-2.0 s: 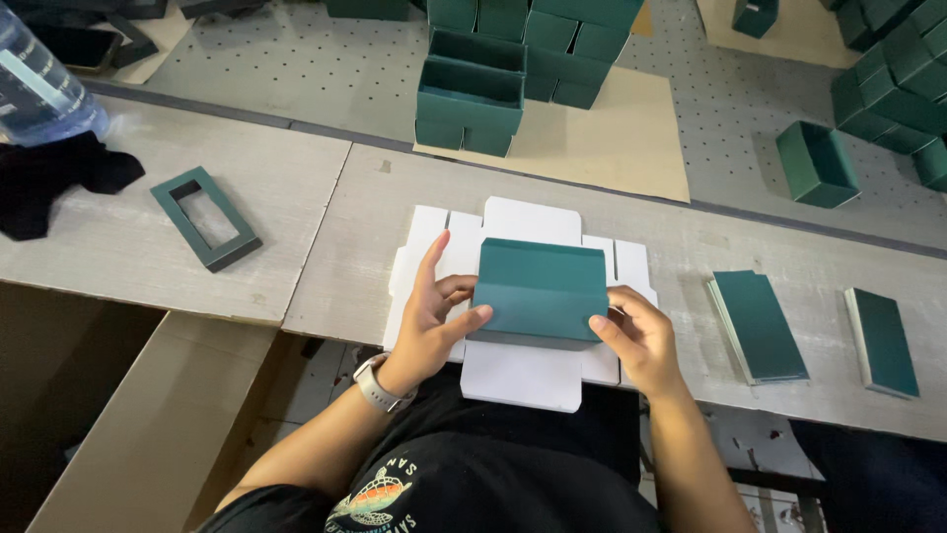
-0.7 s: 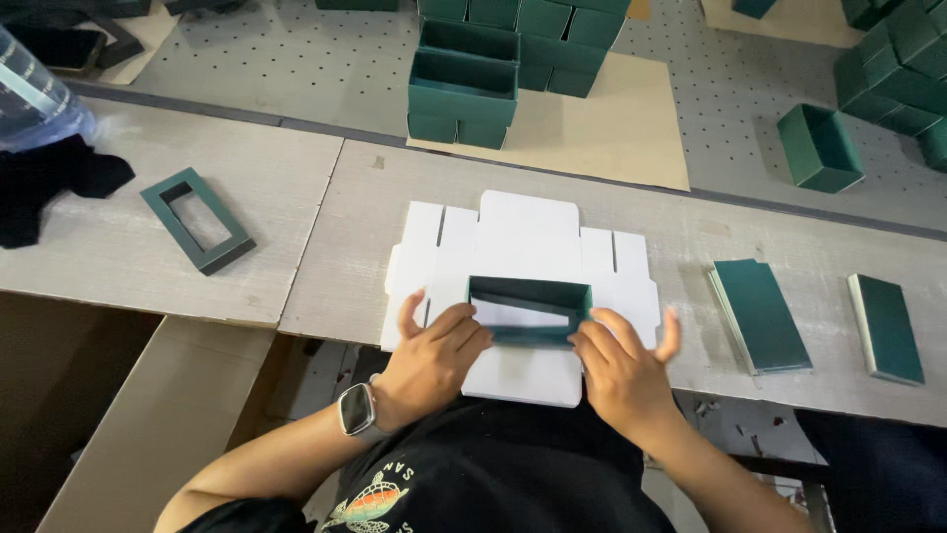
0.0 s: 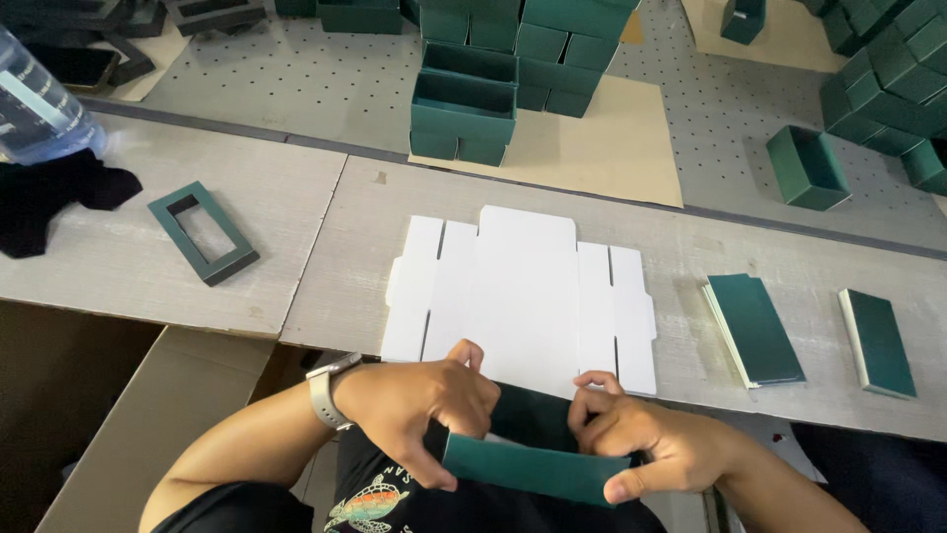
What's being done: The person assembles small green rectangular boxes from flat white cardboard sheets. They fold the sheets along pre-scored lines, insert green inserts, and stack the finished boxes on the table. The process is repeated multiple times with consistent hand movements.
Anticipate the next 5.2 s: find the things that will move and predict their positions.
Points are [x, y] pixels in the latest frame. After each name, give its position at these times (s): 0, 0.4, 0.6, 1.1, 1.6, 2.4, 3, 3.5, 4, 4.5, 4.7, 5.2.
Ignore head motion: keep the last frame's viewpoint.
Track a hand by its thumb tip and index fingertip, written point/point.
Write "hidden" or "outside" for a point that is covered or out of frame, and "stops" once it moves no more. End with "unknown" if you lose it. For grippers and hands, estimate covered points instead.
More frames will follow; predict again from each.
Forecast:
green open cardboard box: [533, 444] [528, 333] [525, 336] [521, 339] [522, 338] [530, 336] [538, 328] stops
flat green insert card: [755, 329] [755, 329] [755, 329] [755, 329] [755, 329] [755, 329] [755, 329] [755, 329] [755, 329] [749, 323] [745, 322] [540, 328]
left hand: [455, 498]/[434, 444] [512, 366]/[506, 378] [505, 353]/[506, 373] [518, 368]/[504, 372] [519, 366]/[505, 371] [520, 381]/[491, 343] [517, 371]/[496, 339] [485, 360]/[491, 257] [500, 366]/[506, 293] [501, 363]/[491, 275] [500, 363]/[493, 276] [500, 363]/[498, 288]
right hand: [604, 496]/[623, 489] [530, 406]/[560, 406] [535, 398]/[551, 392] [540, 409]/[538, 389] [541, 406]/[548, 387] [539, 394]/[565, 392] [560, 373]/[586, 375] [583, 323]/[582, 294] [571, 297]/[567, 283] [750, 344]/[749, 339] [742, 350]/[746, 348] [579, 347]/[555, 339]

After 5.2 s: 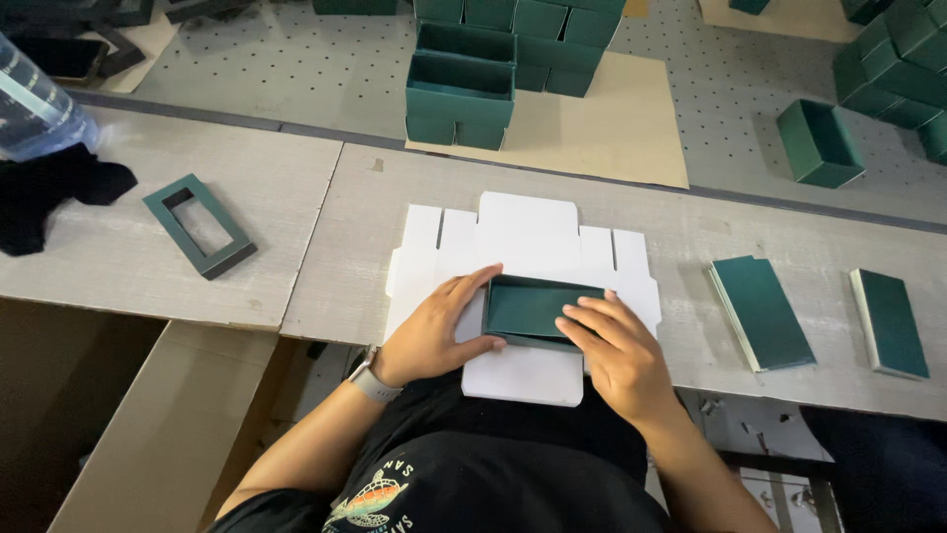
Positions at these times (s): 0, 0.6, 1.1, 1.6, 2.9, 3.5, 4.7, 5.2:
green open cardboard box: [545, 312] [548, 311] [548, 313] [548, 313] [504, 155] [444, 40] [442, 55] [442, 55]
flat green insert card: [542, 311] [548, 311] [548, 314] [548, 317] [511, 158] hidden hidden hidden
white die-cut cardboard sheet with green back: [525, 269] [525, 269] [525, 269] [525, 269] [525, 269] [525, 269] [540, 291] [530, 297]
left hand: [502, 347]/[499, 270] [491, 324]/[488, 296] [487, 320]/[478, 288] [472, 309]/[474, 296] [543, 396]/[526, 386] [543, 391]/[526, 376] [510, 394]/[492, 329] [489, 425]/[487, 344]
right hand: [583, 329]/[558, 321] [605, 339]/[602, 301] [598, 341]/[603, 304] [589, 344]/[594, 310] [556, 212]/[552, 200] [454, 78]/[456, 62] [567, 392]/[566, 359] [566, 377]/[569, 354]

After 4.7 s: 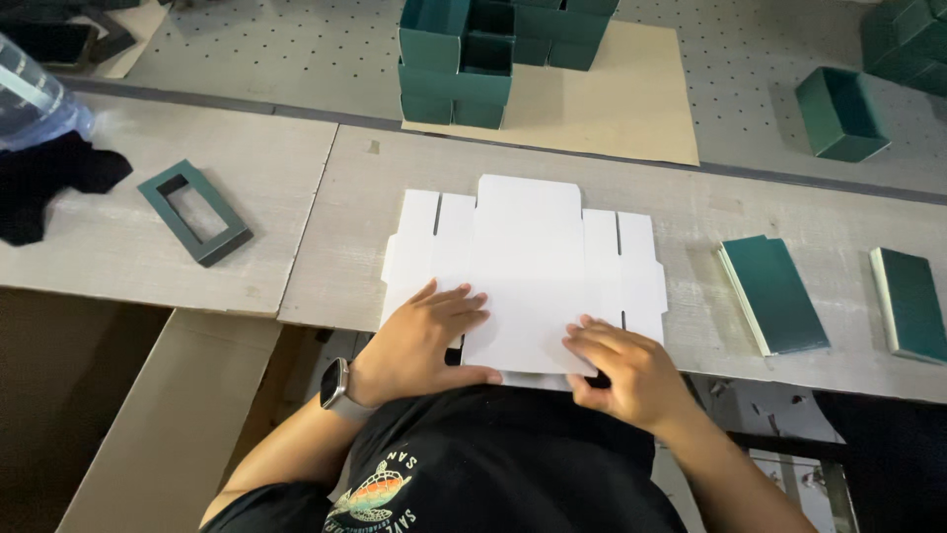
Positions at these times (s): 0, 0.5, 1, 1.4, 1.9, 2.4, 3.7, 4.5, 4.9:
white die-cut cardboard sheet with green back: [525, 278] [514, 285] [507, 270] [508, 268] [510, 267] [507, 266] [503, 271] [512, 262] [494, 241]
left hand: [505, 382]/[487, 315] [484, 414]/[482, 331] [488, 321]/[464, 312] [500, 342]/[500, 301] [502, 331]/[492, 309] [489, 304]/[495, 300] [513, 304]/[544, 239] [430, 289]/[477, 258] [491, 289]/[429, 187]
right hand: [565, 379]/[565, 345] [564, 363]/[567, 340] [556, 320]/[587, 289] [543, 336]/[549, 308] [542, 329]/[550, 305] [551, 304]/[551, 300] [554, 308]/[565, 239] [584, 348]/[587, 346] [562, 309]/[648, 222]

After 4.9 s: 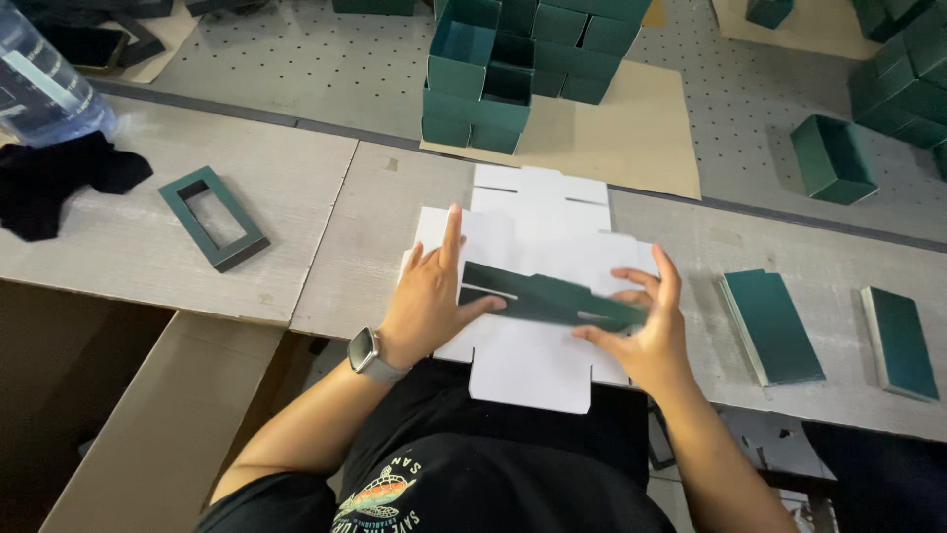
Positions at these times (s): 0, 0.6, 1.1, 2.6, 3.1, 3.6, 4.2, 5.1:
white die-cut cardboard sheet with green back: [545, 262] [543, 252] [543, 271] [518, 246] [529, 248] [516, 248] [557, 276] [535, 307]
left hand: [508, 307]/[453, 206] [531, 313]/[531, 227] [521, 357]/[515, 324] [491, 392]/[500, 341] [495, 394]/[501, 336] [498, 394]/[501, 337] [466, 338]/[483, 334] [423, 264]/[434, 219]
right hand: [575, 330]/[661, 250] [566, 304]/[575, 230] [545, 364]/[554, 324] [493, 321]/[484, 290] [462, 270]/[419, 282] [527, 301]/[490, 301] [644, 199]/[646, 184] [570, 440]/[570, 350]

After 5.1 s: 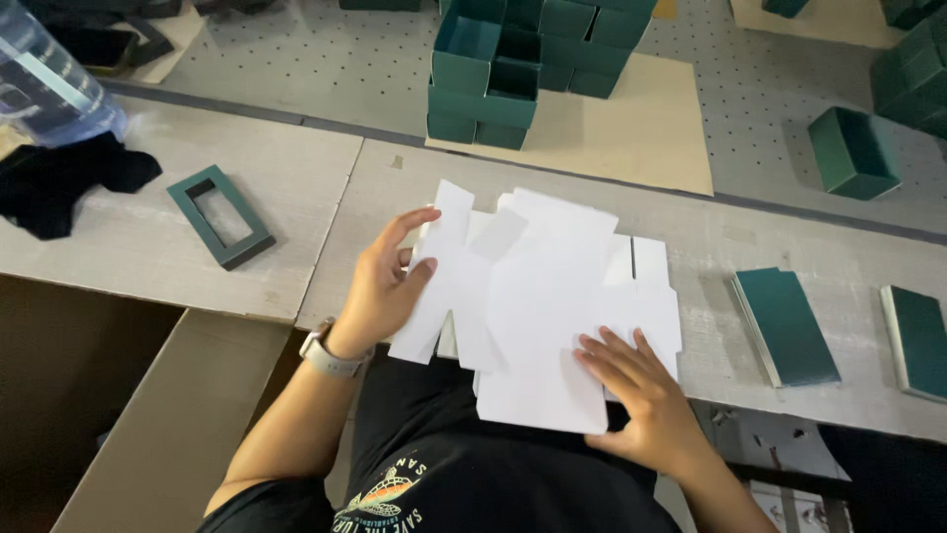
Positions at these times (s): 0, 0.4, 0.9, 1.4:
white die-cut cardboard sheet with green back: [542, 308] [547, 305] [549, 282] [552, 284]
left hand: [428, 265]/[439, 219] [484, 360]/[490, 324] [510, 309]/[484, 303] [516, 296]/[496, 309]
right hand: [577, 442]/[577, 352] [622, 371]/[582, 330] [583, 316]/[608, 314] [619, 308]/[601, 323]

